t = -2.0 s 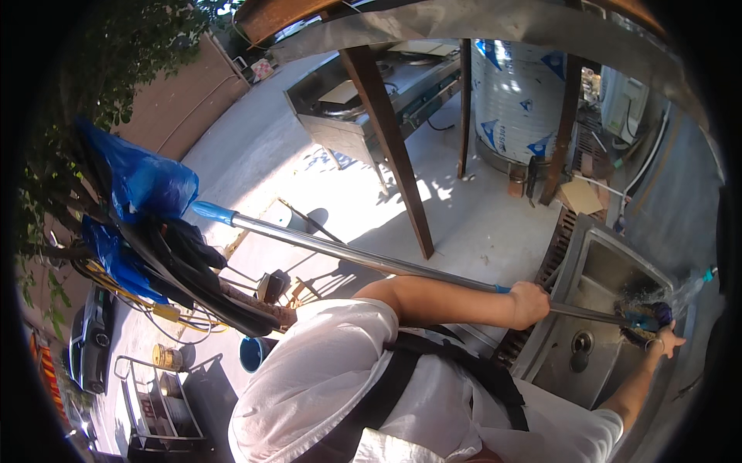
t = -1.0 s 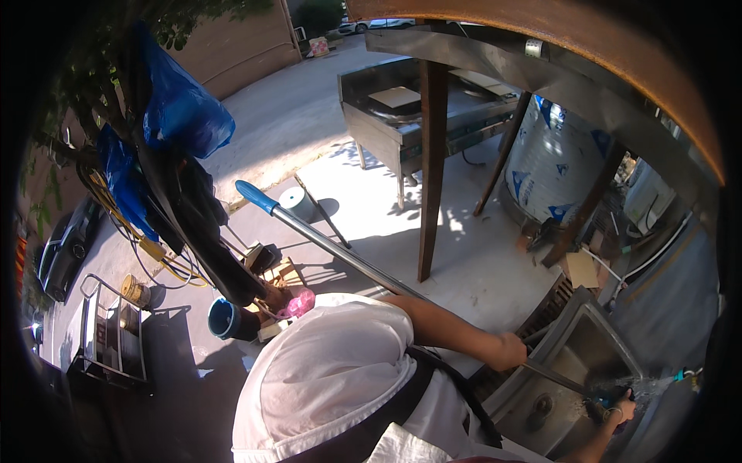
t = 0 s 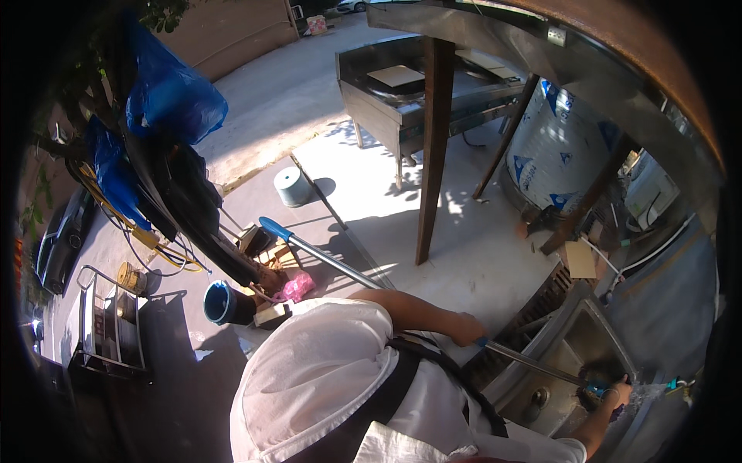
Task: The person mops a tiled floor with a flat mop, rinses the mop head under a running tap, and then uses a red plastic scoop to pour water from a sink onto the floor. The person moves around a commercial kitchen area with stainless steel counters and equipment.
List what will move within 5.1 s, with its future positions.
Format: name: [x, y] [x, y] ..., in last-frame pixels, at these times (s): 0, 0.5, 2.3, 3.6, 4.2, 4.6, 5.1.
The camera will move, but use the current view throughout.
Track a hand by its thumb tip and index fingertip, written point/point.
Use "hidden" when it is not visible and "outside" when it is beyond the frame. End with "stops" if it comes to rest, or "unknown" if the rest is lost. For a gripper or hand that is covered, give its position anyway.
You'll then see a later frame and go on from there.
flat mop with metal pole and purple head: [501, 350] [505, 351] [515, 346] [521, 332] [516, 321] stops
left hand: [465, 339]/[473, 337] [376, 291]/[384, 286] [367, 267]/[361, 261] [410, 262]/[409, 248] [401, 254]/[399, 244] [398, 259]/[397, 248] [425, 275]/[430, 268]
right hand: [626, 373]/[628, 387] [621, 378]/[622, 393] [623, 383]/[627, 394] [625, 400]/[627, 398] [629, 392]/[631, 390] [635, 388]/[638, 386] [615, 392]/[618, 387]

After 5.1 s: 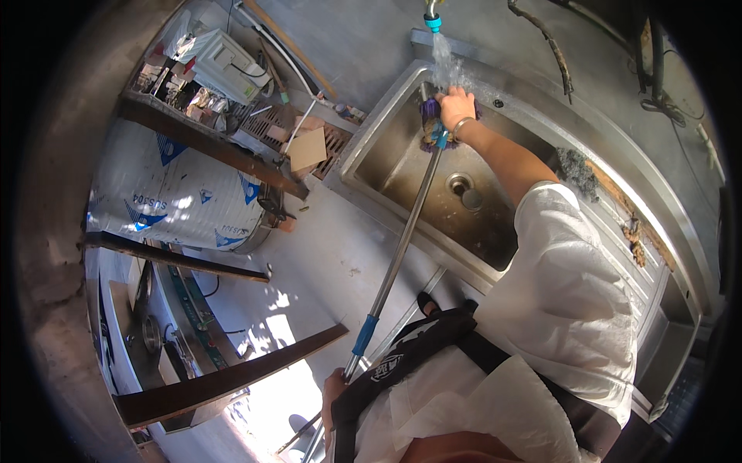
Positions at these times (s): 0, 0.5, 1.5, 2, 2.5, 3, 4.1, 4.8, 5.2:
flat mop with metal pole and purple head: [385, 289] [391, 274] [422, 211] [422, 211] [419, 209] [418, 211] [405, 233] [393, 216] [392, 219]
left hand: [354, 378]/[347, 371] [359, 344]/[343, 320] [429, 67]/[436, 66] [437, 111]/[440, 93] [428, 99]/[426, 82] [433, 108]/[428, 91] [426, 175]/[420, 180] [422, 175]/[416, 176] [429, 172]/[422, 174]
right hand: [445, 105]/[438, 101] [450, 114]/[445, 106] [444, 113]/[439, 101] [454, 100]/[458, 88] [452, 91]/[467, 76] [455, 101]/[465, 107] [440, 107]/[438, 120] [420, 101]/[422, 108] [423, 113]/[425, 115]

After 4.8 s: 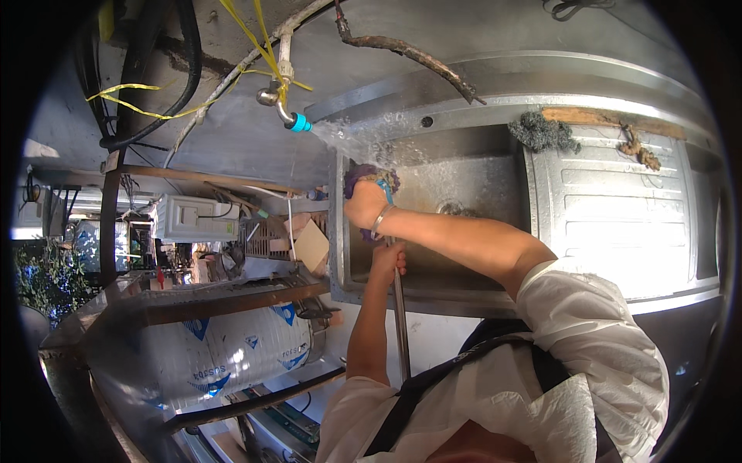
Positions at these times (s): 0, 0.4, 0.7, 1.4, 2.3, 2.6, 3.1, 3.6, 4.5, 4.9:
flat mop with metal pole and purple head: [400, 307] [399, 312] [403, 307] [405, 304] [402, 258] [404, 299] [423, 296] [421, 295] [422, 302] [425, 312]
left hand: [405, 245]/[401, 249] [409, 240]/[404, 247] [414, 241]/[410, 245] [418, 245]/[414, 249] [410, 267]/[403, 273] [399, 232]/[394, 236] [413, 227]/[407, 230] [419, 237]/[414, 237] [415, 237]/[404, 238] [421, 243]/[403, 239]
right hand: [351, 197]/[358, 198] [361, 208]/[365, 203] [369, 195]/[373, 193] [371, 175]/[381, 151] [482, 204]/[483, 170] [462, 176]/[459, 150] [465, 182]/[466, 176] [451, 194]/[455, 194] [455, 229]/[458, 230] [509, 244]/[509, 243]

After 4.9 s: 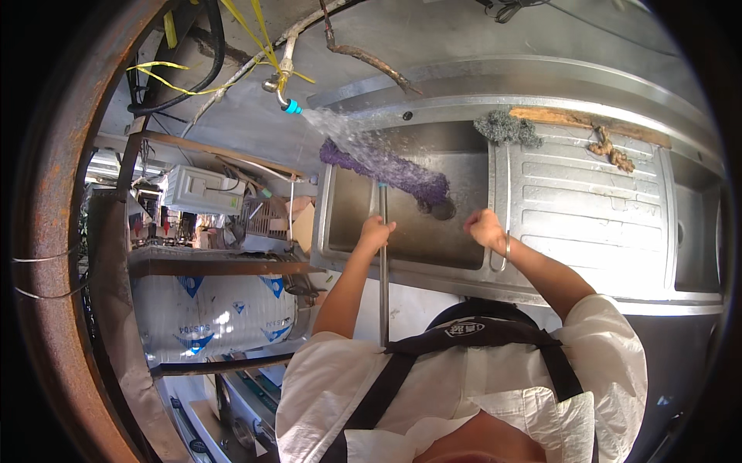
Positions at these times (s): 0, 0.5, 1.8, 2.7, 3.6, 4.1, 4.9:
flat mop with metal pole and purple head: [384, 278] [391, 254] [391, 254] [391, 254] [391, 254] [391, 254] hidden
left hand: [390, 219]/[377, 216] [269, 68]/[272, 80] [341, 115]/[313, 100] [692, 274]/[691, 259] unknown
right hand: [468, 227]/[469, 227] [593, 340]/[593, 338] [543, 409]/[542, 414] [598, 427]/[596, 427] unknown

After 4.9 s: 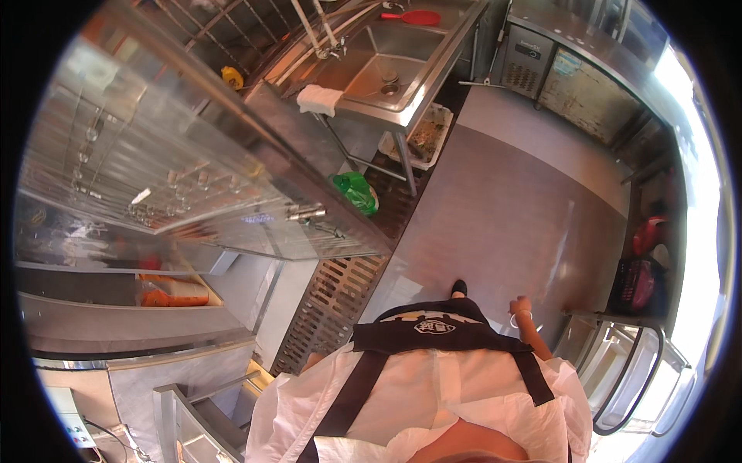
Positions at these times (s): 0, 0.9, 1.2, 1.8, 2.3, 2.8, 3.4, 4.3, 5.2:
red plastic scoop: [420, 17] [420, 17] [420, 17] [418, 28] [429, 17] [433, 24] [442, 17] [461, 4] [572, 278]
left hand: [328, 351]/[327, 353] [424, 85]/[423, 84] [420, 61]/[417, 61] [404, 19]/[398, 19] outside [416, 5]/outside [421, 30]/[423, 33] [451, 4]/[451, 8] [574, 257]/[572, 264]
right hand: [513, 305]/[518, 301] [516, 119]/[518, 123] [452, 37]/[454, 40] [431, 35]/[432, 38] [442, 22]/[444, 27] [445, 28]/[448, 32] [462, 14]/[464, 10] [541, 122]/[539, 125] [437, 258]/[438, 256]

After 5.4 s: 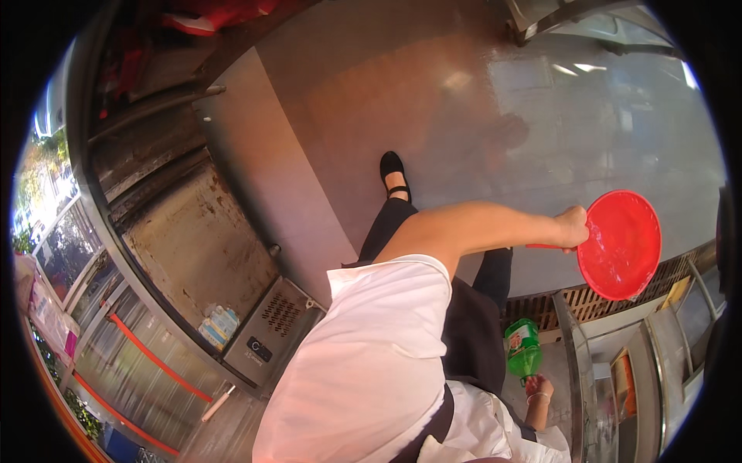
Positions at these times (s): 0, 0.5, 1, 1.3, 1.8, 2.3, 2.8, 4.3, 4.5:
red plastic scoop: [618, 244] [344, 94] [297, 328] [275, 395] [337, 454] [342, 427] [333, 453] [372, 208] [344, 228]
left hand: [578, 228]/[579, 230] [328, 114]/[336, 115] [299, 339]/[305, 336] [296, 403]/[299, 398] [348, 456]/outside [353, 431]/[354, 428] [346, 458]/[345, 454] [375, 217]/[380, 218] [344, 245]/[350, 244]
right hand: [541, 373]/[539, 373] [528, 346]/[527, 346] [584, 265]/[583, 262] [575, 203]/[574, 204] [493, 254]/[495, 258] [414, 337]/[418, 326] [466, 333]/[470, 323] [382, 237]/[395, 202] [397, 252]/[405, 228]

